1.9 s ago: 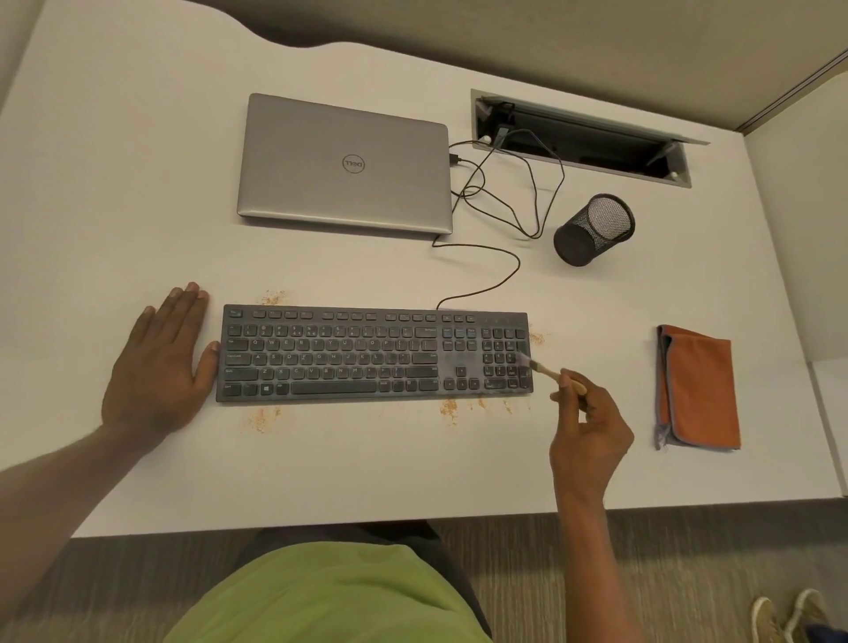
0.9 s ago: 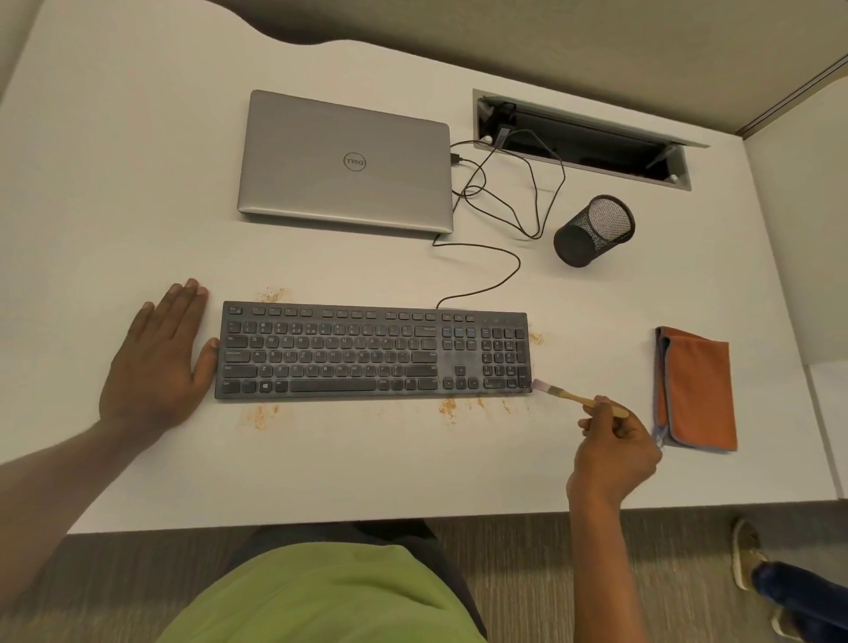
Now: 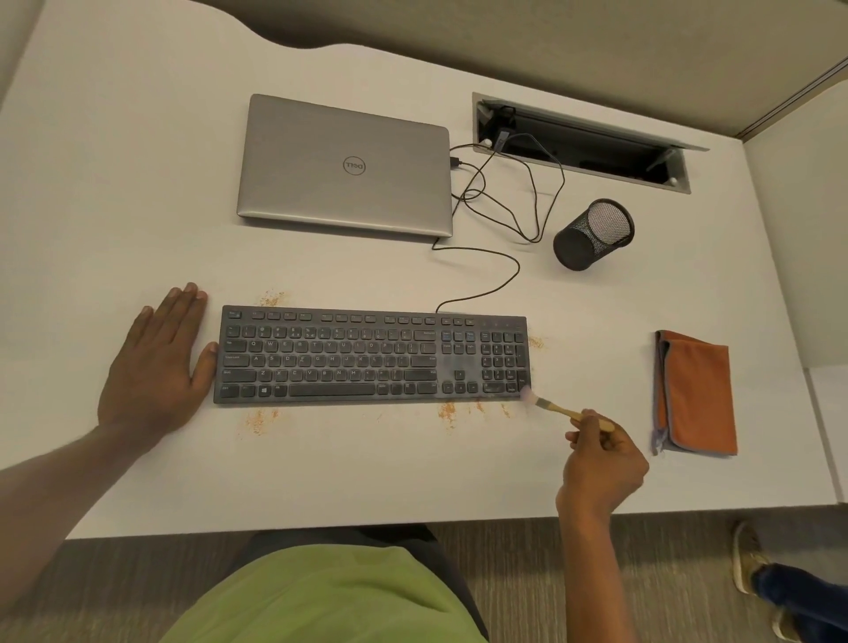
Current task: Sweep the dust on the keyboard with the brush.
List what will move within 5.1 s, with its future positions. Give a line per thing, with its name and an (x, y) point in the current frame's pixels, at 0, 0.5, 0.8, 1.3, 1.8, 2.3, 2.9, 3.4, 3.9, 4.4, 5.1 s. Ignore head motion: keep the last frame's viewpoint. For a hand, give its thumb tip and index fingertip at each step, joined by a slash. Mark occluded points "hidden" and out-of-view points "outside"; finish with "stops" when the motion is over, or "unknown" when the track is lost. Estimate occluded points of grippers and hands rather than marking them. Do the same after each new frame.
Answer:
small wooden-handled paintbrush: (567, 412) (515, 370) (550, 376) (543, 374) (557, 334) (525, 337) (523, 339) (553, 336) (522, 373) (513, 390) (509, 383)
right hand: (596, 412)/(586, 413) (537, 377)/(528, 370) (571, 386)/(563, 375) (563, 380)/(554, 371) (574, 331)/(566, 329) (546, 341)/(538, 335) (541, 340)/(535, 336) (568, 343)/(562, 334) (537, 372)/(531, 365) (530, 385)/(523, 379) (523, 394)/(516, 380)

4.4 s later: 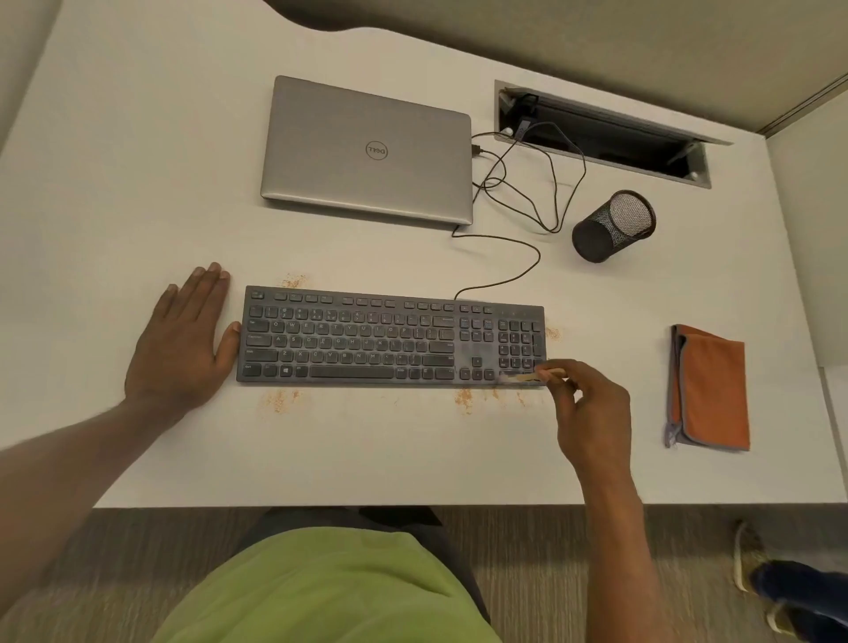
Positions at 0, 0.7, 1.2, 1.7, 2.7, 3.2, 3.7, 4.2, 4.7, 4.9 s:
small wooden-handled paintbrush: (533, 377) (529, 370) (522, 398) (538, 398) (569, 380) (508, 390) (467, 397) (398, 403) (308, 401) (272, 404)
right hand: (549, 373)/(543, 366) (542, 380)/(536, 367) (539, 414)/(534, 399) (556, 415)/(552, 400) (583, 390)/(585, 377) (517, 396)/(515, 381) (476, 421)/(478, 401) (403, 422)/(404, 403) (316, 413)/(314, 401) (276, 412)/(275, 405)

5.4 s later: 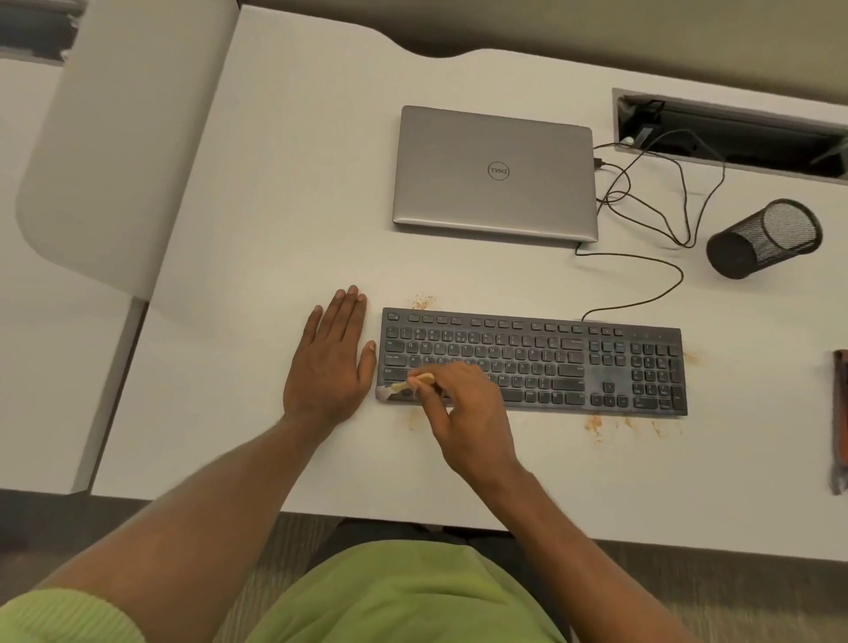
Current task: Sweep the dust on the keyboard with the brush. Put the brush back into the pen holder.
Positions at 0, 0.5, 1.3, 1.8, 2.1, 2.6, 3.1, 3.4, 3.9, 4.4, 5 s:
small wooden-handled paintbrush: (405, 386) (408, 310) (529, 311) (617, 326) (682, 329) (715, 339) (714, 353) (714, 351) (721, 385) (761, 400) (811, 411)
left hand: (366, 342)/(355, 295) (364, 340)/(355, 296) (366, 342)/(357, 297) (365, 344)/(357, 297) (366, 343)/(358, 297) (366, 345)/(358, 297) (366, 345)/(355, 298) (365, 344)/(356, 298) (366, 344)/(358, 298) (368, 339)/(355, 298) (415, 294)/(403, 260)
right hand: (417, 381)/(415, 378) (423, 306)/(419, 302) (549, 301)/(537, 305) (650, 318)/(634, 323) (721, 328)/(699, 330) (754, 335)/(733, 335) (751, 353)/(728, 352) (748, 354)/(732, 351) (752, 388)/(737, 383) (768, 418)/(776, 405) (808, 429)/(828, 424)

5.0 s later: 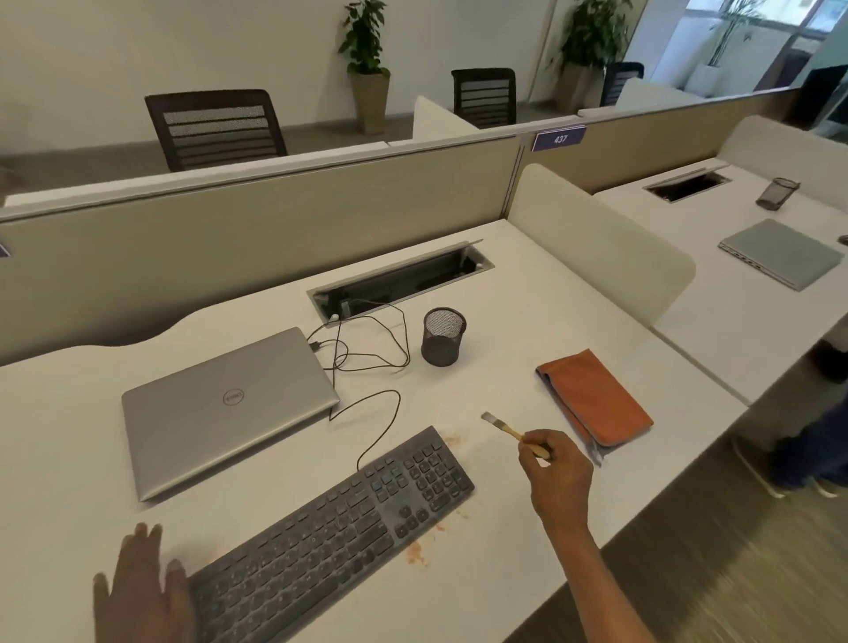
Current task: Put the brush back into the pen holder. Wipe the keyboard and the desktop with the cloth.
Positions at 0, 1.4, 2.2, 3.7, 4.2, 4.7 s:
orange cleaning cloth: (595, 400) (595, 400) (595, 402) (425, 453) (410, 487) (317, 548)
left hand: (176, 564)/(161, 533) (358, 502)/(346, 468) (558, 370)/(537, 351) (266, 513)/(252, 480) (210, 641)/(162, 587) outside/(149, 590)
right hand: (523, 448)/(525, 439) (518, 437)/(515, 427) (570, 423)/(586, 382) (423, 462)/(433, 426) (381, 503)/(390, 459) (273, 580)/(292, 520)

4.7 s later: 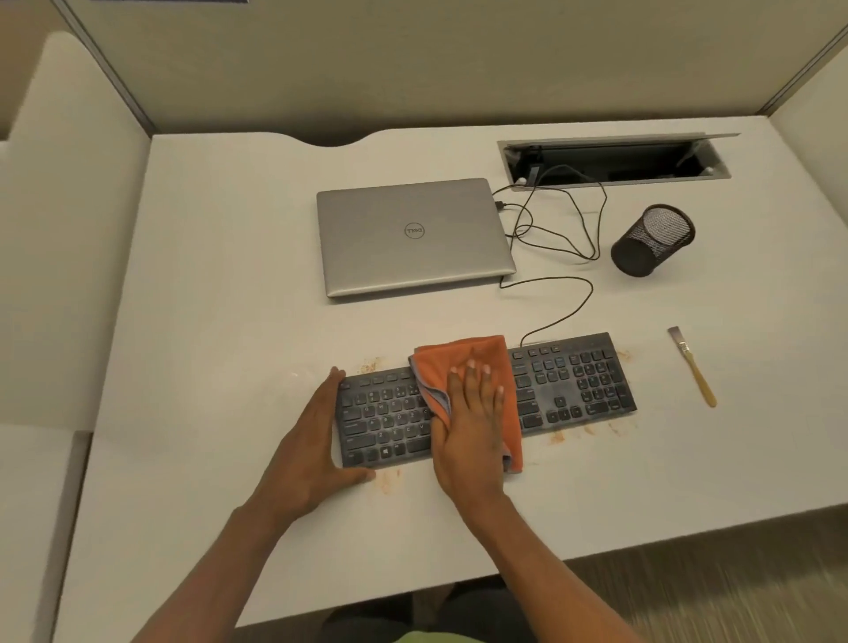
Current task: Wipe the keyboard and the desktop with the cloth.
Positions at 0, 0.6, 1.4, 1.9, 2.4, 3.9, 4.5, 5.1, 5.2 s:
orange cleaning cloth: (469, 398) (392, 399) (473, 406) (579, 361) (564, 410) (567, 451) (709, 471) (654, 409) (649, 384)
dark gray wired keyboard: (485, 399) (485, 399) (485, 399) (485, 399) (485, 399) (485, 399) (480, 398) (485, 332) (475, 319)
left hand: (376, 476)/(341, 371) (381, 464)/(327, 366) (377, 475)/(338, 368) (381, 478)/(342, 365) (382, 476)/(342, 366) (492, 446)/(460, 340) (522, 441)/(516, 339) (518, 379)/(499, 264) (513, 363)/(495, 249)
right hand: (440, 408)/(458, 365) (357, 427)/(363, 377) (466, 446)/(454, 398) (577, 384)/(580, 344) (536, 417)/(564, 376) (592, 457)/(584, 435) (714, 483)/(689, 509) (651, 416)/(671, 391) (642, 392)/(663, 365)

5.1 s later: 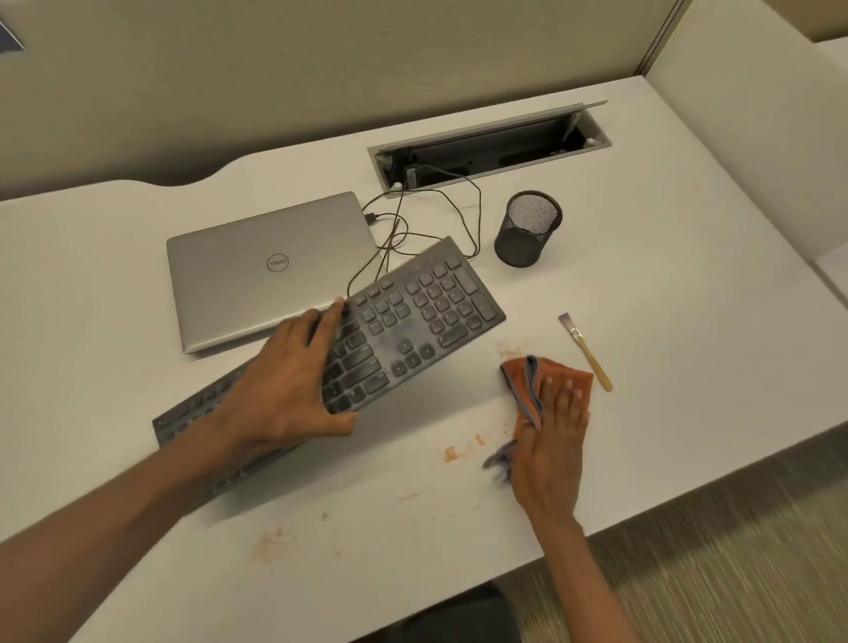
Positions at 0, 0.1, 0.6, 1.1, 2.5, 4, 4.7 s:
orange cleaning cloth: (543, 408) (536, 383) (461, 384) (369, 424) (288, 564) (442, 326) (291, 462)
dark gray wired keyboard: (342, 367) (326, 356) (280, 326) (240, 290) (210, 311) (259, 282) (225, 289)
left hand: (365, 419)/(335, 294) (353, 405)/(326, 280) (313, 374)/(294, 246) (269, 342)/(258, 206) (247, 360)/(233, 224) (287, 329)/(274, 202) (252, 343)/(243, 210)
right hand: (536, 419)/(560, 385) (526, 394)/(549, 359) (473, 402)/(458, 356) (355, 451)/(367, 393) (300, 583)/(260, 578) (441, 338)/(434, 300) (282, 493)/(278, 431)

